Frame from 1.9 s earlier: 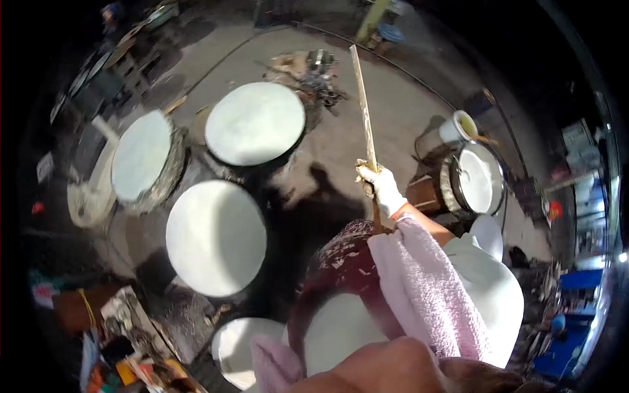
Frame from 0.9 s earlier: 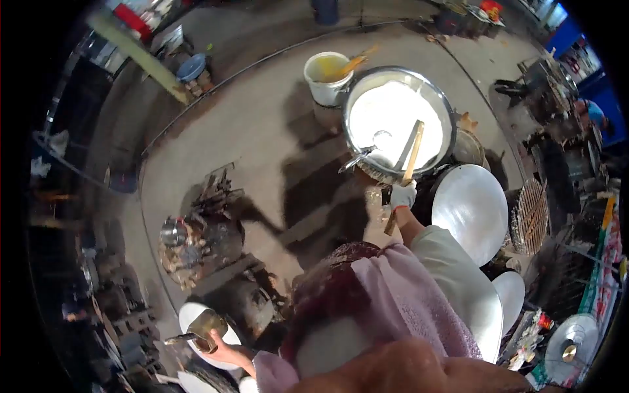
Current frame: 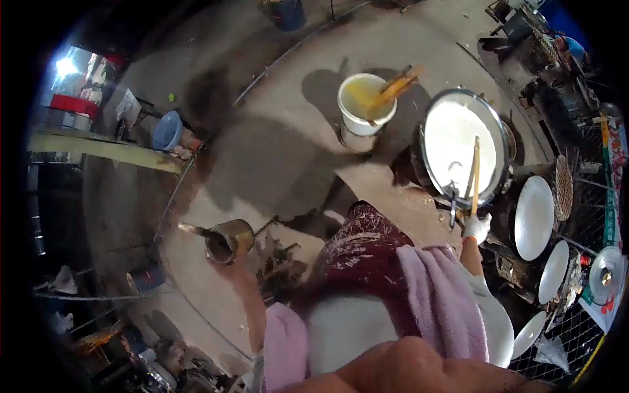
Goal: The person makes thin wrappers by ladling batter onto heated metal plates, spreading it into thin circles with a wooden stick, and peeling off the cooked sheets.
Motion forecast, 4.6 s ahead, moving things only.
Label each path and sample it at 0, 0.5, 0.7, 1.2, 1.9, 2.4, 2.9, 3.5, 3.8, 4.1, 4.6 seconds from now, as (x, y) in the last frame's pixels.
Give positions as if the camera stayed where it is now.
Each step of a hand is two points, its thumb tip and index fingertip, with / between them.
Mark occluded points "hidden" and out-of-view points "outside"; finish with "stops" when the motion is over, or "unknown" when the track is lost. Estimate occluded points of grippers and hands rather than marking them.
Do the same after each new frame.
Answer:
metal oil can with brush: (229, 241) (201, 114) (204, 76) outside outside outside outside outside outside stops
left hand: (237, 246)/(210, 240) (209, 115)/(185, 113) (208, 75)/(185, 77) outside outside outside outside outside outside outside outside
right hand: (476, 215)/(489, 215) (390, 75)/(403, 64) (335, 35)/(344, 26) (401, 40)/(408, 43) (446, 45)/(448, 47) (469, 4)/(471, 7) (475, 11)/(476, 14) outside outside/(467, 0) outside outside

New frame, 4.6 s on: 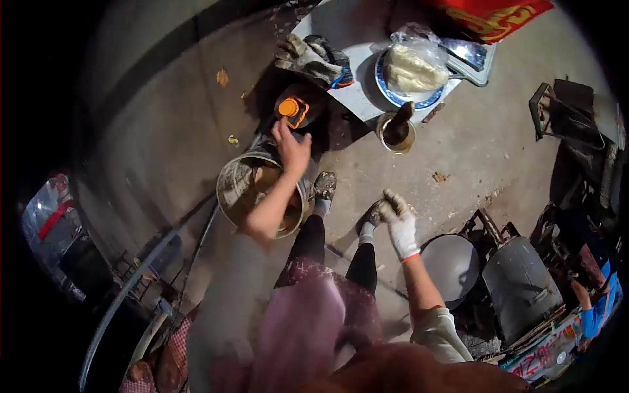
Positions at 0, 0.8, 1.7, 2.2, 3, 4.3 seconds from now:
large plastic oil bottle: (300, 106) (330, 130) (372, 167) (372, 167) (371, 166) (384, 252)
orange bottle cap: (287, 108) (327, 136) (371, 179) (369, 179) (366, 177) (388, 338)
left hand: (309, 134)/(285, 116) (336, 153)/(330, 151) (366, 189)/(372, 181) (366, 187)/(371, 180) (366, 188)/(366, 177) (395, 351)/(402, 335)
right hand: (384, 206)/(386, 194) (365, 247)/(368, 239) (366, 261)/(369, 254) (378, 260)/(380, 252) (381, 263)/(382, 257) (419, 242)/(404, 233)

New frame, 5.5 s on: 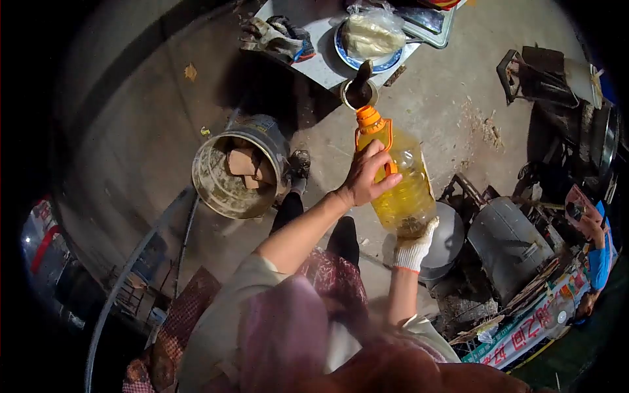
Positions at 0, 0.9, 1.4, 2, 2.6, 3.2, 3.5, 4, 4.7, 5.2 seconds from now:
large plastic oil bottle: (397, 177) (405, 179) (406, 178) (405, 178) (404, 178) (405, 176) (404, 176) (403, 176) (393, 166) (371, 168)
orange bottle cap: (391, 168) (393, 162) (391, 160) (390, 157) (389, 156) (390, 156) (391, 155) (392, 157) (405, 187) (380, 200)
left hand: (400, 178)/(386, 167) (399, 174)/(389, 164) (398, 172)/(389, 163) (398, 171)/(388, 160) (397, 169)/(387, 159) (399, 169)/(388, 158) (401, 169)/(387, 159) (402, 171)/(389, 159) (410, 199)/(399, 181) (384, 206)/(371, 200)
right hand: (437, 220)/(425, 206) (447, 226)/(437, 209) (448, 226)/(439, 212) (447, 231)/(440, 216) (444, 220)/(437, 207) (444, 223)/(438, 210) (444, 233)/(438, 221) (443, 227)/(438, 214) (434, 206)/(418, 193) (393, 195)/(390, 203)

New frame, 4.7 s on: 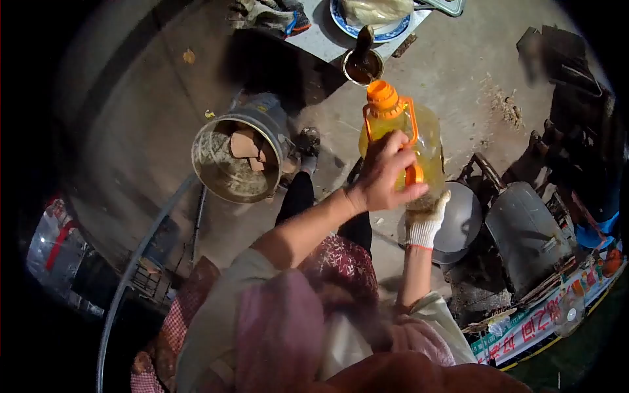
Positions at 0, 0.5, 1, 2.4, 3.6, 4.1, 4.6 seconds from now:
large plastic oil bottle: (403, 147) (374, 150) (302, 81) (283, 72) stops
orange bottle cap: (415, 176) (385, 188) (314, 95) (269, 74) (275, 75) stops
left hand: (421, 189)/(408, 167) (392, 194)/(378, 186) (326, 95)/(309, 100) (276, 75)/(258, 78) (360, 89)/(350, 39) (373, 89)/(354, 45) (375, 91)/(352, 53)
right hand: (450, 193)/(433, 177) (407, 177)/(404, 185) (377, 224)/(373, 224) (374, 203)/(371, 199) (387, 213)/(385, 208) (376, 242)/(373, 238) (390, 235)/(388, 229)

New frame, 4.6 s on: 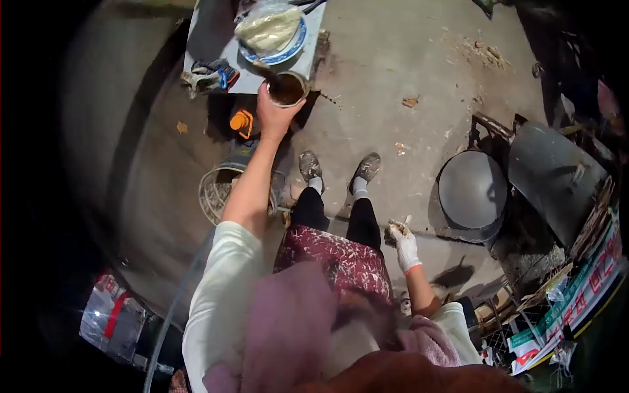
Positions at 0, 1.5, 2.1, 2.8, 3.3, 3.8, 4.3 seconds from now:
metal oil can with brush: (288, 89) (413, 379) outside outside (316, 392) (313, 391) hidden
left hand: (303, 100)/(268, 80) (399, 391)/(422, 387) outside (339, 390)/(344, 388) outside outside outside
right hand: (393, 227)/(390, 222) (310, 378)/(306, 371) outside outside outside outside outside

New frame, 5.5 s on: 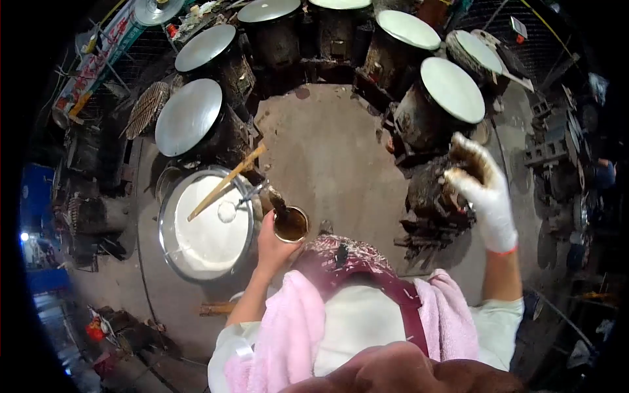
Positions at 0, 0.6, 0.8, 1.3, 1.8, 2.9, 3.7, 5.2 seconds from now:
metal oil can with brush: (291, 224) (314, 52) (322, 19) outside outside outside outside hidden
thin round wrapper sheet: (339, 3) (339, 3) (339, 3) (339, 3) (339, 3) (339, 3) (341, 2) outside
left hand: (302, 238)/(279, 210) (329, 51)/(304, 38) (333, 18)/(313, 7) outside outside outside outside outside
right hand: (454, 173)/(459, 141) (412, 75)/(412, 73) (415, 42)/(415, 41) (404, 41)/(408, 45) (383, 36)/(389, 40) (373, 11)/(380, 15) outside outside

